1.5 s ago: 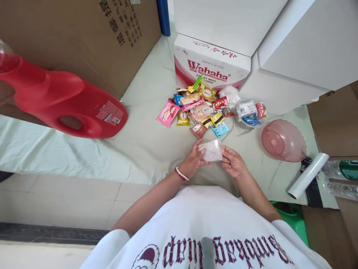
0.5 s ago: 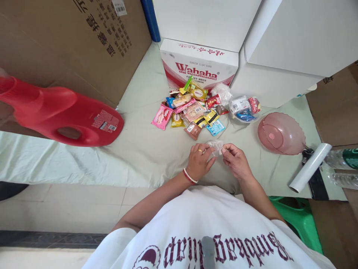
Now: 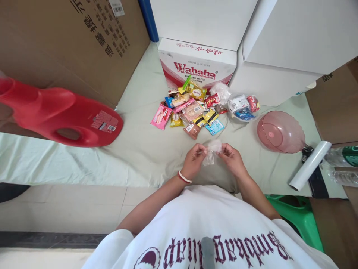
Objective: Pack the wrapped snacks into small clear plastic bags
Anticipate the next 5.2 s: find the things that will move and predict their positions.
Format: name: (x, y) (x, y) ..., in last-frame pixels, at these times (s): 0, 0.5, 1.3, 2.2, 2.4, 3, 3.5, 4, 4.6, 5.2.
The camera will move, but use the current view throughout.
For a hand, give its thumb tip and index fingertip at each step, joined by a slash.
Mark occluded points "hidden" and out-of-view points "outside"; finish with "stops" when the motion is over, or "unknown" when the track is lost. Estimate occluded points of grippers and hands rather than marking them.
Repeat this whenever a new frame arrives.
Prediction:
clear plastic bag: (212, 151) (212, 163) (200, 158) (195, 162) (199, 157) (208, 160) (211, 162) (210, 163) (206, 162) (206, 170)
yellow snack packet: (176, 120) (176, 120) (176, 120) (176, 120) (176, 120) (176, 120) (176, 120) (176, 120) (170, 120) (202, 158)
left hand: (209, 151)/(206, 153) (198, 149)/(193, 152) (186, 153)/(180, 153) (172, 167)/(168, 159) (190, 160)/(179, 145) (183, 157)/(186, 153) (194, 168)/(196, 156) (196, 169)/(196, 155) (196, 169)/(196, 154) (192, 171)/(187, 155)
right hand: (216, 152)/(217, 147) (225, 146)/(227, 149) (220, 157)/(223, 160) (212, 154)/(212, 156) (210, 159)/(209, 160) (232, 161)/(233, 159) (196, 116)/(185, 103) (208, 112)/(204, 109) (178, 122)/(171, 121) (217, 159)/(216, 151)

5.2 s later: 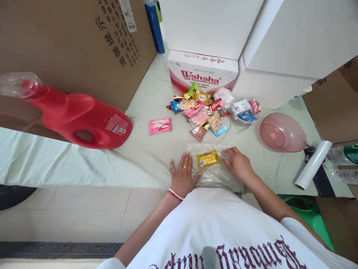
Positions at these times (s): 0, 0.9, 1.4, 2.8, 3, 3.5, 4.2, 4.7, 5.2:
clear plastic bag: (213, 170) (209, 169) (205, 164) (202, 166) (203, 166) (205, 167) (212, 164) (212, 163) (203, 161)
yellow snack packet: (208, 158) (222, 155) (205, 167) (200, 166) (201, 167) (202, 167) (205, 164) (209, 164) (203, 162)
left hand: (199, 172)/(193, 156) (190, 167)/(187, 152) (184, 193)/(187, 182) (182, 158)/(182, 157) (181, 162)/(183, 162) (185, 168)/(175, 180) (197, 170)/(195, 174) (203, 166)/(202, 157) (204, 162)/(200, 162)
right hand: (222, 159)/(221, 151) (224, 160)/(223, 151) (213, 184)/(210, 168) (208, 175)/(198, 174) (210, 176)/(198, 175) (210, 177)/(198, 176) (207, 180)/(200, 180) (222, 162)/(222, 156) (202, 177)/(201, 160)

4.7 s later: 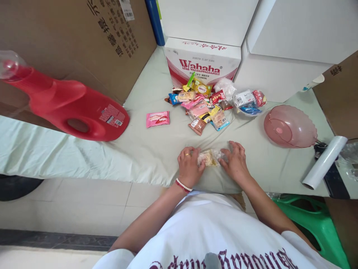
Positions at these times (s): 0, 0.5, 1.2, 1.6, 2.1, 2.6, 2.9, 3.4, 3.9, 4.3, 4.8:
clear plastic bag: (211, 158) (201, 155) (250, 103) (248, 103) (249, 104) stops
yellow snack packet: (208, 158) (201, 156) (250, 104) (248, 104) (250, 104) stops
clear plastic bag: hidden hidden hidden hidden (228, 88) (204, 148) (210, 153) (208, 153) (207, 151) (211, 150) (230, 159)
left hand: (202, 160)/(201, 151) (203, 156)/(199, 156) (183, 169)/(181, 166) (167, 163)/(170, 161) (169, 163)/(173, 163) (202, 159)/(201, 149) (197, 151)/(197, 153) (209, 158)/(208, 162) (216, 159)/(212, 161) (198, 157)/(196, 158) (196, 145)/(208, 154)
right hand: (223, 157)/(223, 151) (200, 171)/(199, 154) (257, 103)/(263, 101) (257, 104)/(254, 102) (235, 87)/(232, 87) (208, 151)/(213, 152) (215, 154)/(219, 157) (216, 156)/(220, 160) (215, 162)/(216, 159) (231, 147)/(231, 150) (230, 151)/(231, 153)

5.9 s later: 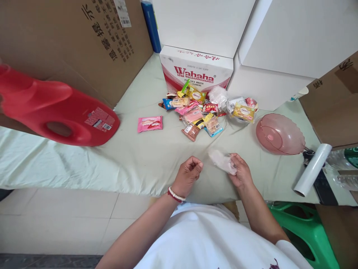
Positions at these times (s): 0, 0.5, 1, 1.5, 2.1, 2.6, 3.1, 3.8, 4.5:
clear plastic bag: (222, 161) (243, 166) (231, 164) (207, 148) (222, 166) (220, 158) (218, 165) (217, 164) (205, 166)
left hand: (204, 163)/(199, 168) (228, 172)/(223, 172) (227, 161)/(226, 166) (189, 147)/(185, 151) (185, 194)/(183, 201) (224, 166)/(220, 162) (207, 157)/(208, 161) (206, 159)/(203, 166) (178, 150)/(174, 156)

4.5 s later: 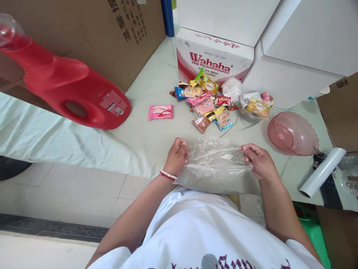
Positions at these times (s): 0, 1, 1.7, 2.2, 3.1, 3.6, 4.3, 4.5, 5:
clear plastic bag: (215, 158) (207, 156) (212, 161) (211, 163) (203, 161) (205, 154) (201, 155) (199, 156) (198, 157)
brown snack packet: (201, 123) (201, 123) (201, 123) (210, 113) (204, 159) (204, 159) (197, 158) stops
left hand: (189, 140)/(185, 146) (183, 131)/(176, 125) (191, 172)/(195, 155) (194, 177)/(196, 154) (179, 181)/(183, 182) (181, 147)/(179, 149) (180, 146)/(179, 148) (176, 146)/(179, 141) (170, 153)/(174, 157)
right hand: (243, 146)/(240, 149) (232, 154)/(233, 148) (221, 130)/(214, 128) (209, 123)/(207, 116) (228, 187)/(224, 188) (233, 147)/(231, 148) (203, 165)/(194, 165) (203, 169)/(193, 168) (204, 167)/(191, 164)

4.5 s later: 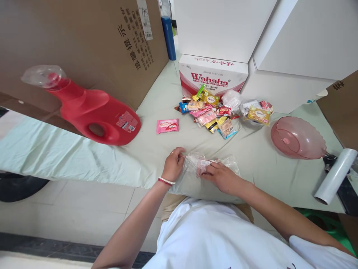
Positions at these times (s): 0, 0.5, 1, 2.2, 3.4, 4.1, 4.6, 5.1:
clear plastic bag: (259, 115) (259, 115) (259, 115) (259, 115) (259, 115) (259, 115) (286, 119) (309, 123)
yellow snack packet: (259, 116) (259, 116) (259, 116) (259, 116) (259, 116) (259, 116) (286, 120) (309, 123)
clear plastic bag: (206, 165) (205, 166) (219, 175) (225, 168) (257, 103) (265, 101) (288, 105) (308, 109)
brown snack packet: (204, 167) (204, 167) hidden (226, 169) (258, 103) (265, 101) (288, 105) (309, 109)
pink plastic bowl: (298, 137) (298, 137) (298, 137) (298, 137) (298, 137) (292, 144) (274, 168) (273, 172)
clear bowl of bagged snacks: (256, 114) (256, 114) (256, 114) (256, 114) (256, 114) (256, 114) (278, 117) (298, 119)
left hand: (183, 157)/(186, 152) (178, 164)/(183, 168) (213, 165)/(217, 163) (218, 176)/(222, 161) (194, 178)/(199, 177) (231, 119)/(232, 124) unknown
right hand: (211, 179)/(201, 178) (212, 176)/(198, 174) (223, 170)/(218, 161) (232, 162)/(225, 165) (265, 96)/(264, 99) (280, 161)/(279, 163) (280, 196)/(271, 194) (283, 202)/(272, 194)

